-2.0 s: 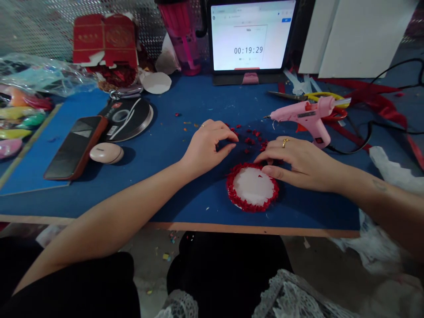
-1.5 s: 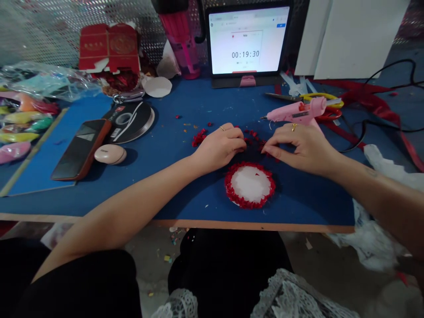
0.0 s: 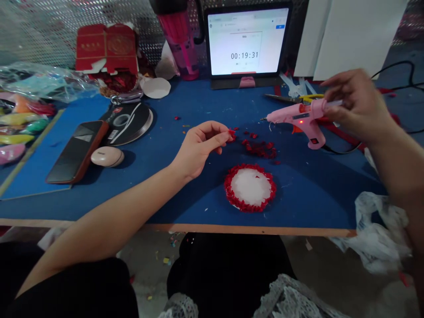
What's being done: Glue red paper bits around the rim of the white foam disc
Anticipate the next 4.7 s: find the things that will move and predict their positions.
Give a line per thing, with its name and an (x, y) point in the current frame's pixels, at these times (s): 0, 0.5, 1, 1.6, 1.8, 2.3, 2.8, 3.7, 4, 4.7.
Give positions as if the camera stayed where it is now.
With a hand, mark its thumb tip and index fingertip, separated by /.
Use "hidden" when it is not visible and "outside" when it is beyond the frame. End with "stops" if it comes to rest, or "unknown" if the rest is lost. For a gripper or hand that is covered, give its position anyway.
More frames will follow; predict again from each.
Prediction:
pink hot glue gun: (302, 115) (307, 111) (306, 124) (302, 126) (303, 126) (303, 126) (303, 126) (298, 112) stops
small red paper bit: (232, 133) (232, 137) (236, 139) (236, 139) (236, 139) (236, 140) (236, 140) (239, 152) hidden hidden
left hand: (232, 137)/(228, 135) (232, 139)/(227, 139) (238, 143)/(232, 143) (238, 142)/(233, 144) (238, 142)/(233, 144) (238, 142)/(233, 144) (240, 142)/(233, 144) (235, 147)/(239, 155) (237, 157)/(242, 165) (239, 161)/(240, 167)
right hand: (294, 128)/(299, 126) (291, 129)/(299, 131) (295, 145)/(293, 150) (293, 148)/(297, 157) (293, 148)/(302, 159) (290, 149)/(303, 159) (291, 148)/(302, 159) (316, 100)/(315, 89) unknown

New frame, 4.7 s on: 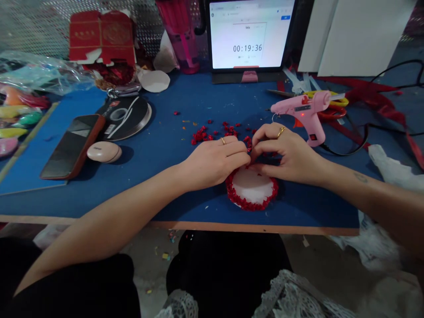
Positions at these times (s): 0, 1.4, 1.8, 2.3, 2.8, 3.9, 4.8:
left hand: (242, 158)/(242, 164) (239, 163)/(240, 168) (238, 164)/(239, 168) (236, 165)/(238, 169) (234, 172)/(237, 168) (232, 177)/(234, 170) (233, 178)/(235, 170)

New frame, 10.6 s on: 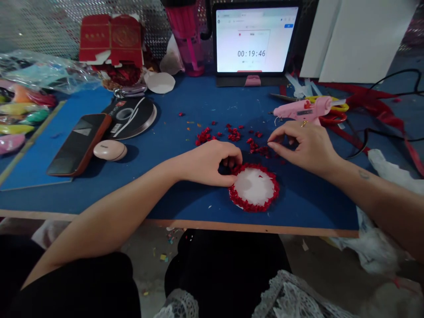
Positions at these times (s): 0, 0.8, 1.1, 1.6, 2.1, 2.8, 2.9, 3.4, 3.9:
small red paper bit: hidden hidden hidden hidden hidden hidden hidden (239, 136) (254, 148)
left hand: (235, 177)/(239, 170) (245, 156)/(250, 163) (240, 147)/(244, 154) (224, 138)/(229, 142) (229, 137)/(236, 134) (235, 139)/(236, 132) (231, 133)/(230, 124) (237, 140)/(238, 137) (252, 151)/(251, 152)
right hand: (270, 144)/(270, 144) (260, 154)/(251, 150) (257, 153)/(252, 154) (279, 137)/(278, 140) (285, 139)/(274, 133) (269, 149)/(264, 145) (267, 143)/(262, 140) (258, 139)/(257, 143) (258, 150)/(259, 151)

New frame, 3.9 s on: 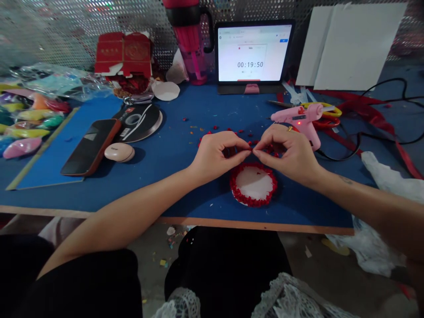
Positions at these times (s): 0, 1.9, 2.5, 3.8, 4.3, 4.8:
pink hot glue gun: (300, 117) hidden (299, 130) (296, 131) (300, 114) (299, 114)
small red paper bit: (252, 149) (237, 142) (240, 146) (239, 144) (246, 156) (251, 164)
left hand: (250, 152)/(250, 153) (235, 144)/(234, 145) (235, 148)/(238, 150) (235, 145)/(238, 148) (241, 157)/(237, 164) (246, 167)/(238, 179)

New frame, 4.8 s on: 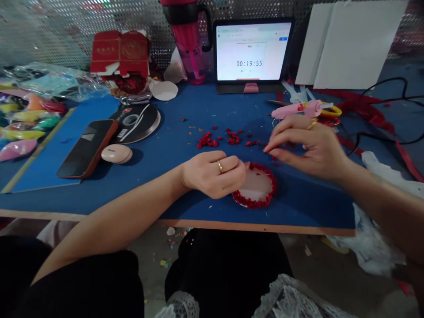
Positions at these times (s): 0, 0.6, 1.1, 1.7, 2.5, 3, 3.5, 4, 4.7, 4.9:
left hand: (245, 169)/(238, 180) (247, 175)/(241, 177) (240, 157)/(242, 162) (239, 158)/(239, 164) (239, 158)/(241, 162) (239, 158)/(242, 163) (236, 173)/(240, 171) stops
right hand: (273, 152)/(270, 153) (254, 168)/(257, 168) (250, 164)/(253, 165) (248, 164)/(251, 166) stops

